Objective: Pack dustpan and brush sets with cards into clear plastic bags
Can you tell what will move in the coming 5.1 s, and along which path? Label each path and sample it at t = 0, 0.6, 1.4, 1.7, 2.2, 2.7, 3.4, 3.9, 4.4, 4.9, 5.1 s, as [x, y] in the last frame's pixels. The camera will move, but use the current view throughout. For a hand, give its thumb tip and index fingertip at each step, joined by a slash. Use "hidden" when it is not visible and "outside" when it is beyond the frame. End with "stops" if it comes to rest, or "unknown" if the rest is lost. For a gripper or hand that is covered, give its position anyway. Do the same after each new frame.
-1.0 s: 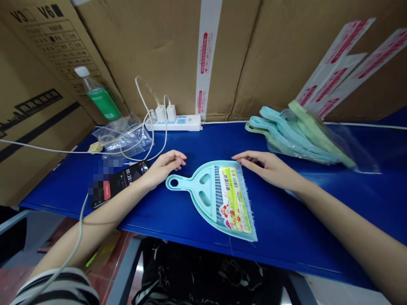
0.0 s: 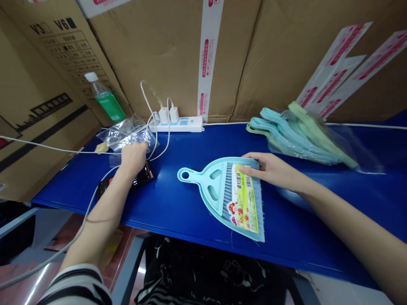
light blue dustpan and brush set: [225, 192] [224, 187] [252, 170] [241, 172] [234, 173] [227, 175] [222, 175] [222, 174] [219, 177] [217, 182] [217, 182]
yellow printed label card: [244, 198] [242, 192] [274, 173] [266, 176] [257, 177] [249, 179] [242, 181] [241, 179] [239, 183] [234, 187] [233, 187]
clear plastic bag: [126, 136] [128, 136] [175, 156] [164, 161] [172, 161] [176, 170] [184, 172] [189, 181] [191, 183] stops
left hand: [142, 152]/[145, 150] [139, 150]/[145, 149] [188, 188]/[190, 187] [190, 188]/[184, 193] [196, 194]/[187, 200] [202, 210]/[193, 210] [203, 205]/[212, 205] [160, 155]/[163, 160] [171, 163]/[176, 165] [174, 164]/[173, 164] [172, 164]/[173, 162]
right hand: [234, 170]/[235, 168] [236, 165]/[231, 154] [266, 152]/[257, 133] [257, 156]/[249, 133] [249, 160]/[241, 139] [247, 160]/[239, 137] [240, 163]/[234, 143] [241, 161]/[236, 141] [241, 164]/[233, 144] [233, 165]/[227, 151] [230, 172]/[226, 151]

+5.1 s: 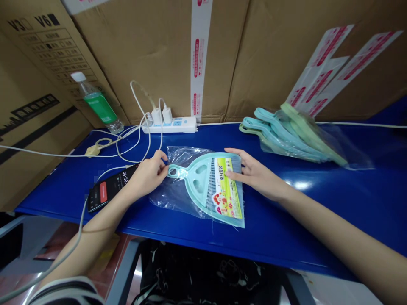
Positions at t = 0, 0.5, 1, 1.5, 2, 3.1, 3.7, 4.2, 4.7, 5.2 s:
light blue dustpan and brush set: [210, 184] [209, 184] [199, 182] [199, 182] [200, 181] [185, 180] stops
yellow printed label card: [226, 188] [224, 187] [222, 185] [219, 183] [219, 178] [207, 179] [205, 179] [200, 182] stops
clear plastic bag: [186, 186] [186, 185] [191, 186] stops
left hand: [165, 167]/[166, 164] [163, 171]/[164, 172] [155, 167]/[157, 168] [155, 168]/[158, 169] [156, 169]/[159, 169] [143, 164]/[146, 166] stops
right hand: [223, 174]/[219, 152] [221, 173]/[219, 162] [224, 167]/[223, 158] [214, 180]/[213, 167] [213, 188]/[210, 166] [226, 175]/[214, 168] [213, 190]/[203, 175] [208, 189]/[202, 176] [207, 190]/[204, 175] [207, 188]/[203, 179]

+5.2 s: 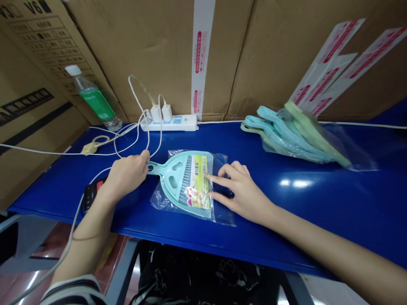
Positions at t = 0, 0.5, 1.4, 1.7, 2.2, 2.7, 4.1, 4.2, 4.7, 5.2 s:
light blue dustpan and brush set: [183, 180] [183, 181] [201, 178] [201, 174] [206, 170] stops
yellow printed label card: [198, 182] [199, 183] [207, 192] [205, 185] [206, 180] stops
clear plastic bag: [193, 187] [193, 189] [209, 197] [208, 192] [208, 184] [208, 184] [207, 182] [207, 181] [207, 175] [206, 175]
left hand: [140, 165]/[144, 163] [142, 164]/[146, 164] [174, 189]/[184, 205] [168, 178]/[177, 189] [174, 176]/[183, 176] [184, 203]/[190, 196] [176, 191]/[179, 197] [177, 196]/[182, 197] [185, 189]/[183, 196] [185, 182]/[186, 187]
right hand: [208, 189]/[204, 179] [220, 176]/[213, 162] [253, 188]/[251, 186] [235, 183]/[224, 164] [241, 194]/[238, 193] [232, 194]/[236, 195] [233, 202]/[239, 208] [231, 199]/[236, 207] [227, 195]/[231, 201] [230, 184]/[220, 182]

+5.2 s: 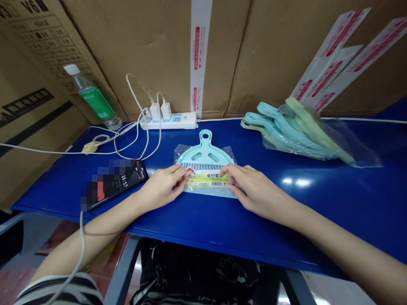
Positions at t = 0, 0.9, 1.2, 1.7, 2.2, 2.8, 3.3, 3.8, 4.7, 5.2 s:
left hand: [184, 180]/[185, 184] [185, 178]/[205, 179] [185, 179]/[203, 179] [166, 167]/[180, 178] [178, 172]/[175, 179] [173, 176]/[171, 177] [187, 181]/[197, 178] [176, 178]/[191, 179] [173, 172]/[173, 177] [174, 170]/[174, 172]
right hand: [230, 182]/[219, 180] [232, 179]/[207, 180] [230, 182]/[207, 180] [251, 180]/[230, 187] [237, 180]/[242, 186] [237, 180]/[240, 180] [222, 180]/[211, 176] [221, 182]/[218, 186] [232, 174]/[234, 176] [237, 180]/[239, 176]

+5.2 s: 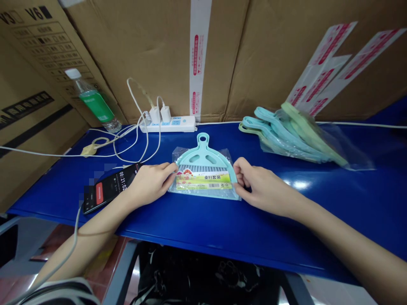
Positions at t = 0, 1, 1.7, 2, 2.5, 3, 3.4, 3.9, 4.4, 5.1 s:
light blue dustpan and brush set: [203, 169] [201, 167] [194, 162] [189, 162] [182, 162] [182, 162] [180, 162] [178, 159] [175, 157] [174, 157]
yellow printed label card: [203, 180] [202, 178] [195, 172] [188, 171] [182, 171] [186, 171] [187, 169] [184, 166] [182, 163] [181, 165]
clear plastic bag: [203, 175] [202, 172] [195, 167] [189, 166] [183, 165] [187, 166] [185, 164] [182, 161] [180, 160] [177, 160]
stack of bagged blue and green dustpan sets: [294, 135] [294, 135] [294, 135] [294, 135] [294, 135] [294, 135] [307, 132] [307, 132] [286, 141] [248, 148]
left hand: [174, 173]/[173, 175] [174, 174]/[171, 177] [163, 172]/[163, 173] [157, 170]/[157, 170] [154, 168]/[150, 170] [173, 171]/[169, 170] [180, 182]/[183, 174] [177, 178]/[178, 169] [174, 176]/[176, 165] [173, 176]/[175, 167]
right hand: [236, 183]/[238, 178] [235, 186]/[238, 181] [227, 178]/[231, 176] [220, 181]/[220, 176] [216, 172]/[210, 176] [248, 131]/[282, 94] [238, 135]/[248, 114] [242, 131]/[245, 120] [229, 149]/[221, 129] [204, 159]/[192, 128]

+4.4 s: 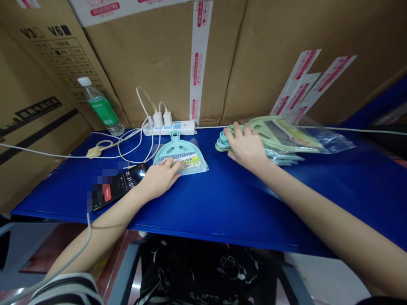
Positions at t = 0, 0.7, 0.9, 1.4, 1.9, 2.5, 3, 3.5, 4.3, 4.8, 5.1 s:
stack of bagged blue and green dustpan sets: [275, 141] [243, 146] [239, 149] [235, 150] [235, 148] stops
left hand: [178, 174]/[179, 165] [177, 174]/[178, 167] [177, 174]/[178, 166] [176, 174]/[178, 166] [178, 173]/[176, 175] [181, 176]/[174, 180] [177, 176]/[173, 182] [176, 175]/[173, 181] [184, 178]/[175, 181] [185, 180]/[175, 185] [192, 189]/[179, 195]
right hand: [227, 149]/[220, 132] [205, 158]/[194, 130] [208, 153]/[208, 123] [221, 154]/[219, 129] [228, 160]/[223, 135] [222, 169]/[216, 169] [223, 171]/[216, 174] [224, 173]/[217, 179] [219, 177]/[215, 183] [219, 176]/[219, 185] [217, 182]/[225, 191]

